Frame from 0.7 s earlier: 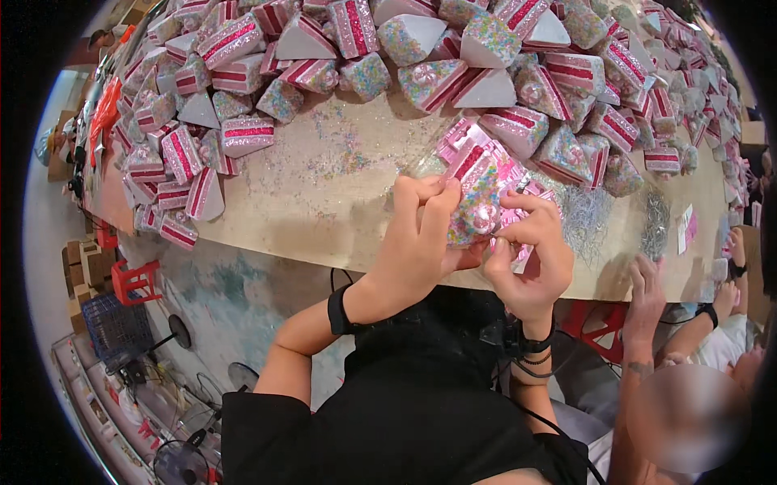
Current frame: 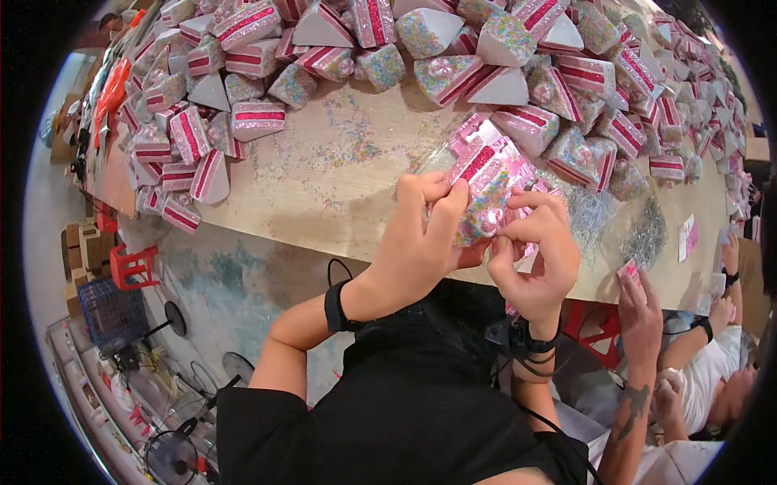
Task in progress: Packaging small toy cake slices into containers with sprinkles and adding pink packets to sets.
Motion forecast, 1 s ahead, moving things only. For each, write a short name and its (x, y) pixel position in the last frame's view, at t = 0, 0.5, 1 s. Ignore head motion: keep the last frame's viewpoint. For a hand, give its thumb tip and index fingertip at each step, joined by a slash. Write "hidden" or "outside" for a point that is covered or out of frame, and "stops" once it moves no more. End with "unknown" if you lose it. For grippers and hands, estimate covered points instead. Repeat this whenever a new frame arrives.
glittery toy cake slice with sprinkles: (480, 198) (461, 204) (497, 222)
left hand: (476, 237)/(470, 180) (451, 247)/(459, 209) (476, 264)/(491, 228)
right hand: (501, 236)/(506, 228) (483, 272)/(486, 243) (515, 279)/(515, 265)

